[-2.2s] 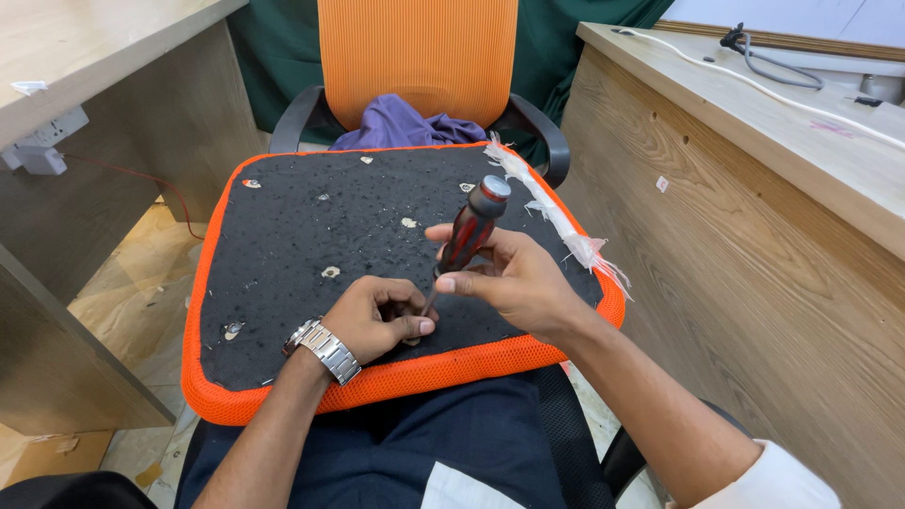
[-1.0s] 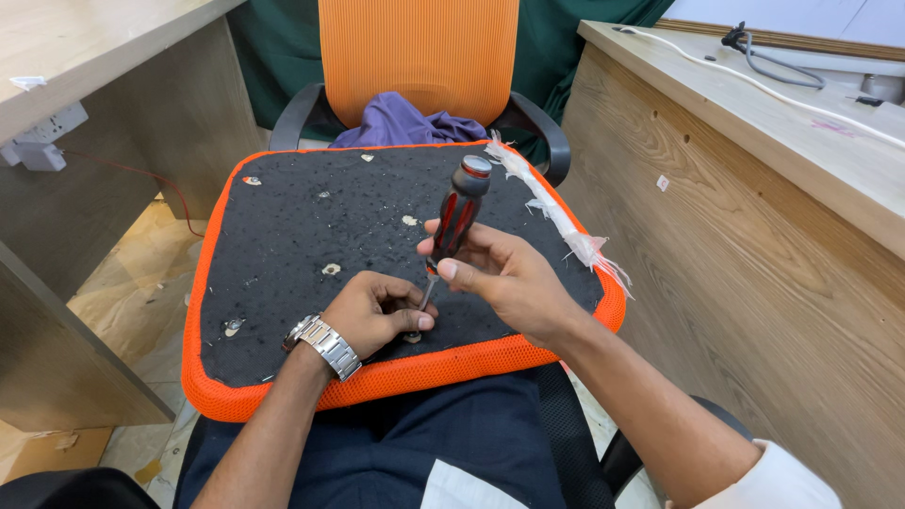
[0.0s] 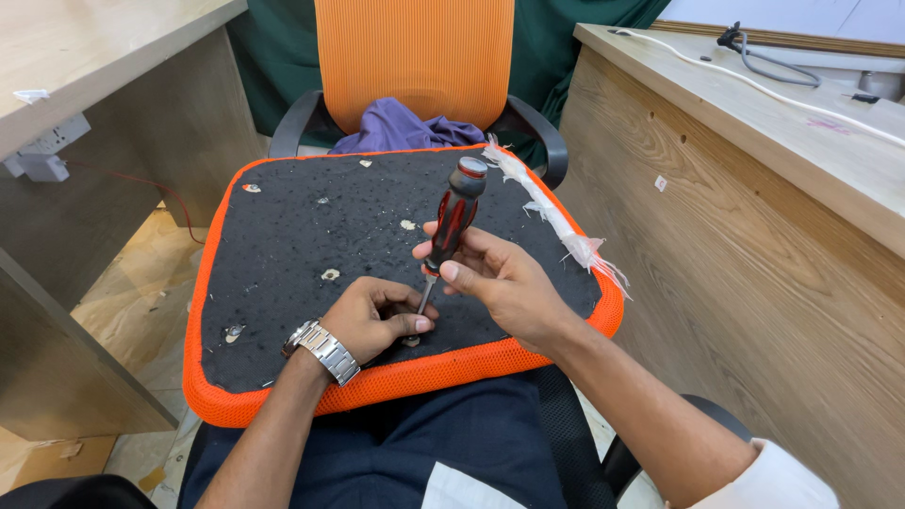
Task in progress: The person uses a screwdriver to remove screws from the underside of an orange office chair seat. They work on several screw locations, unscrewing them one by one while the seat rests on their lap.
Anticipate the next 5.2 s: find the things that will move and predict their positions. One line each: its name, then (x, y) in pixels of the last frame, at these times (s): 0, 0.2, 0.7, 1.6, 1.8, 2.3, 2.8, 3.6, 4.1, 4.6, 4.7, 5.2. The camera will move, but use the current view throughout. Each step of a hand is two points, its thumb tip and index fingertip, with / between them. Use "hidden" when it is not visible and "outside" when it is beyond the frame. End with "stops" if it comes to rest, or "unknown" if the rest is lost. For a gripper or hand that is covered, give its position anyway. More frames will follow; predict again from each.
red and black screwdriver: (452, 226) (463, 232) (464, 232) (460, 232) (462, 231) (466, 230) (465, 226) (473, 238) (474, 229) (469, 236) (465, 238) (465, 230)
left hand: (430, 326)/(435, 315) (429, 330)/(428, 317) (431, 334)/(432, 319) (429, 333)/(430, 319) (427, 334)/(434, 319) (427, 338)/(431, 315) (430, 332)/(434, 315) (429, 337)/(427, 321) (428, 331)/(430, 313) (428, 337)/(429, 318) (426, 342)/(430, 319) (420, 347)/(430, 325)
right hand: (442, 271)/(427, 229) (434, 277)/(435, 238) (440, 277)/(439, 239) (437, 281)/(435, 237) (438, 279)/(429, 231) (438, 272)/(438, 235) (439, 270)/(437, 226) (437, 281)/(441, 245) (441, 272)/(448, 239) (436, 282)/(438, 243) (437, 284)/(430, 234) (439, 273)/(432, 222)

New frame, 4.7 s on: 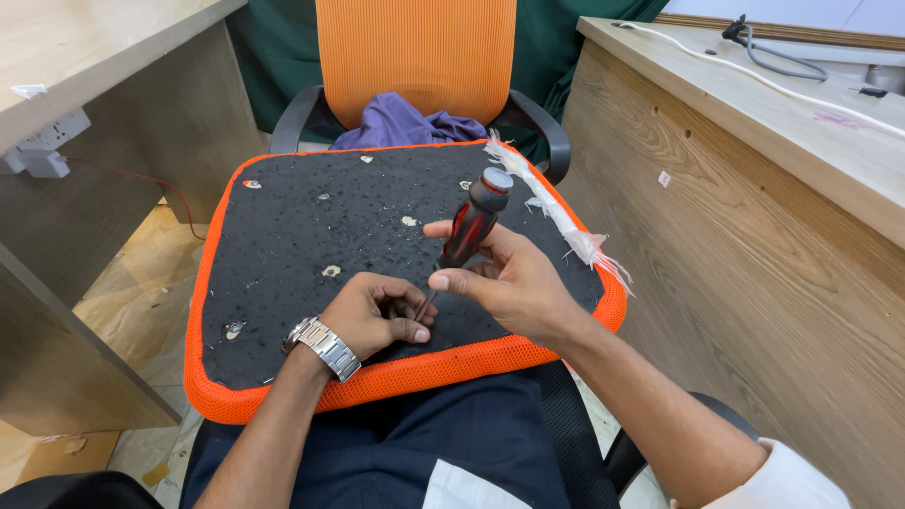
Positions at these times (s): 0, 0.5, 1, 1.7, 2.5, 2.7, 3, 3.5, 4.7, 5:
red and black screwdriver: (467, 235) (467, 227) (464, 240) (467, 219) (446, 209) (444, 214) (452, 214) (453, 213) (449, 228) (438, 228)
left hand: (428, 339)/(432, 316) (422, 344)/(432, 322) (422, 348)/(427, 325) (422, 339)/(426, 325) (429, 309)/(423, 303) (433, 311)/(425, 311) (431, 307)/(422, 309) (427, 302)/(421, 299) (426, 373)/(415, 306) (425, 379)/(419, 317)
right hand: (438, 282)/(431, 231) (440, 270)/(433, 219) (433, 291)/(430, 223) (450, 260)/(443, 206) (426, 262)/(418, 205) (435, 265)/(420, 202) (440, 262)/(431, 213) (437, 261)/(432, 214) (433, 272)/(428, 227) (424, 277)/(422, 230)

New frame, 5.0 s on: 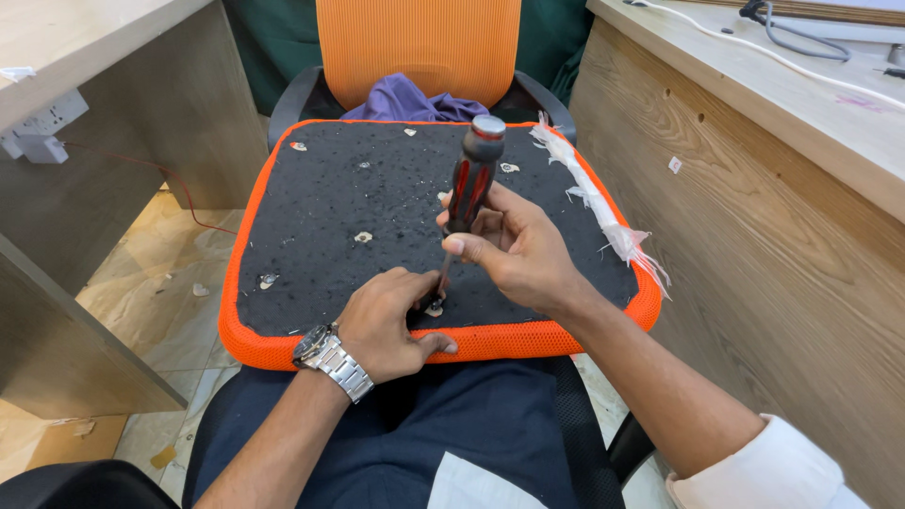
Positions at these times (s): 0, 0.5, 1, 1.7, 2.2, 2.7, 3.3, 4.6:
red and black screwdriver: (467, 198) (486, 188) (484, 189) (480, 173) (479, 176) (482, 177) (476, 174) (488, 184)
left hand: (450, 351)/(443, 290) (426, 312)/(437, 286) (434, 305)/(444, 286) (450, 277)/(460, 257) (454, 284)/(463, 274) (447, 277)/(461, 265) (452, 285)/(461, 273) (451, 289)/(449, 276)
right hand: (452, 247)/(450, 200) (468, 231)/(464, 190) (457, 230)/(462, 187) (464, 213)/(463, 177) (465, 218)/(457, 182) (468, 221)/(460, 181) (468, 214)/(457, 175) (460, 225)/(466, 174)

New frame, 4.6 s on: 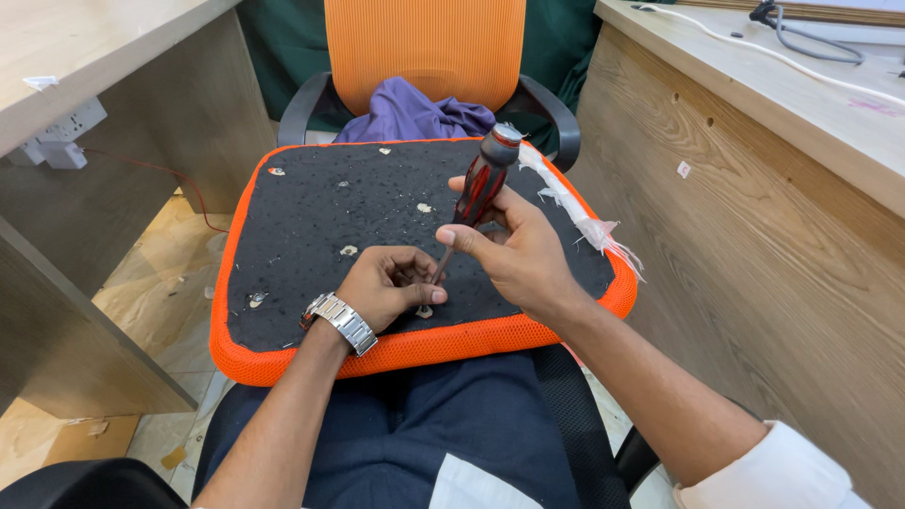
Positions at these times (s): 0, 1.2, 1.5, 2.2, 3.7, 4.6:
red and black screwdriver: (474, 197) (453, 194) (472, 200) (457, 204) (490, 200) (483, 203)
left hand: (442, 297)/(440, 284) (443, 290)/(438, 292) (441, 293)/(438, 290) (437, 295)/(439, 287) (443, 311)/(444, 293) (442, 316)/(442, 293)
right hand: (447, 236)/(454, 187) (450, 238)/(437, 187) (445, 235)/(449, 202) (441, 243)/(432, 194) (466, 228)/(465, 202) (449, 243)/(476, 222)

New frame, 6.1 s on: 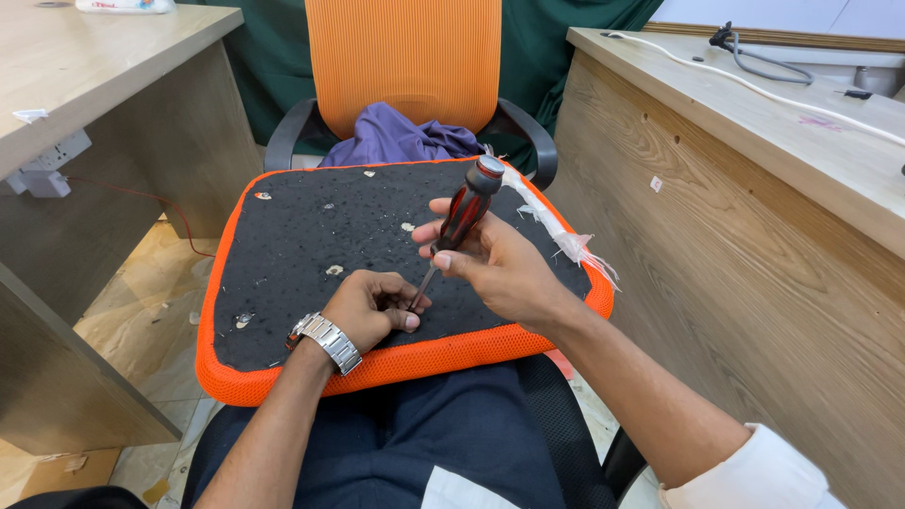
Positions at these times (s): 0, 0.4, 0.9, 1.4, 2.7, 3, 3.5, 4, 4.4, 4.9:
left hand: (418, 324)/(427, 306) (423, 328)/(422, 302) (423, 329)/(422, 304) (420, 329)/(423, 305) (431, 315)/(428, 304) (427, 306)/(422, 299) (427, 309)/(424, 302) (434, 304)/(431, 304) (438, 314)/(432, 306) (433, 311)/(424, 303)
right hand: (432, 258)/(433, 209) (428, 253)/(441, 224) (422, 260)/(428, 224) (433, 255)/(445, 209) (437, 254)/(440, 216) (436, 256)/(433, 211) (431, 255)/(443, 218) (430, 262)/(441, 227) (437, 259)/(451, 214) (433, 258)/(441, 221)

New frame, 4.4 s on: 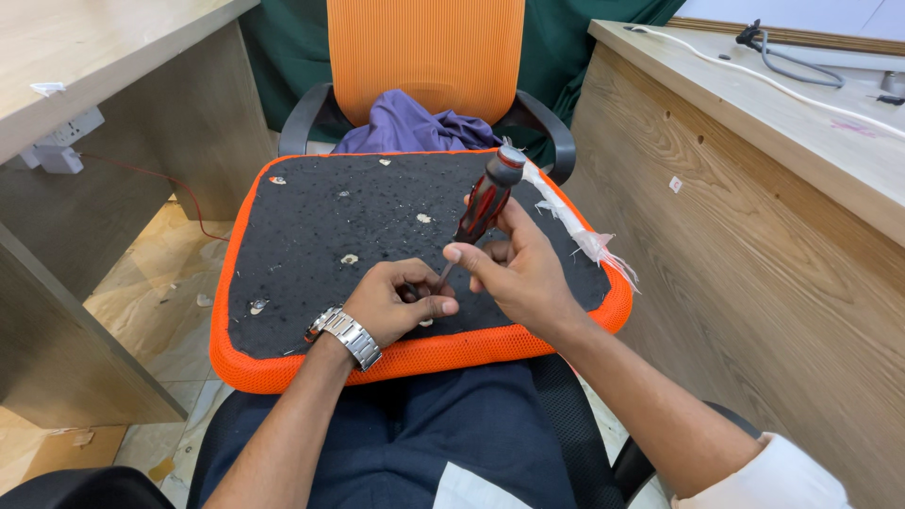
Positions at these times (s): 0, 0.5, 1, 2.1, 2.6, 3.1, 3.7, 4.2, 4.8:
red and black screwdriver: (478, 216) (481, 212) (482, 217) (483, 225) (490, 230) (488, 229) (486, 224) (486, 219) (476, 218)
left hand: (451, 308)/(445, 300) (446, 305)/(437, 295) (446, 312)/(443, 299) (447, 304)/(442, 299) (446, 304)/(436, 296) (443, 311)/(436, 301) (439, 315)/(439, 300) (436, 319)/(440, 300) (445, 308)/(445, 300)
right hand: (455, 252)/(471, 206) (451, 251)/(459, 213) (458, 257)/(462, 215) (449, 259)/(455, 244) (445, 259)/(453, 245) (446, 263)/(460, 234) (455, 262)/(466, 230) (458, 253)/(471, 223) (456, 249)/(462, 208)

